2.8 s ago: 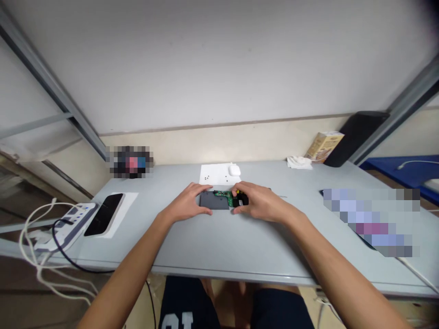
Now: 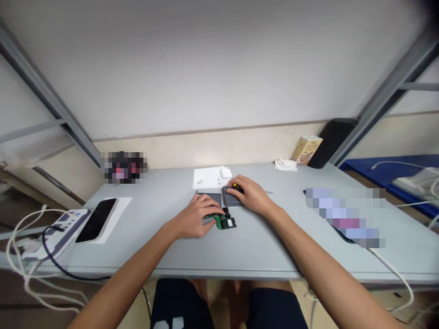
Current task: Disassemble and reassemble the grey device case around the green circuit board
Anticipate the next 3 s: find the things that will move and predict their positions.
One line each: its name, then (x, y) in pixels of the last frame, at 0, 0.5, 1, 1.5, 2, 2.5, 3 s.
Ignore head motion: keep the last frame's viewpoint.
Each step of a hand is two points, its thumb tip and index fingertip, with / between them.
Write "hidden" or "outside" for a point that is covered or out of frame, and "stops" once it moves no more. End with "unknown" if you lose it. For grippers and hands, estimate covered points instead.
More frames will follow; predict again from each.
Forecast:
green circuit board: (223, 219) (217, 228) (221, 229) (218, 225) (218, 225) (223, 222) (221, 223)
left hand: (215, 219)/(224, 216) (218, 214)/(224, 217) (214, 214)/(217, 218) (195, 196)/(200, 196) (198, 189)/(199, 191) (227, 221)/(220, 213) (198, 199)/(197, 197)

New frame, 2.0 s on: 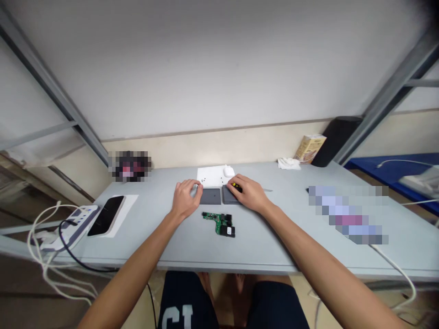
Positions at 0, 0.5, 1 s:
left hand: (201, 187)/(202, 190) (229, 218)/(223, 211) (201, 197)/(200, 196)

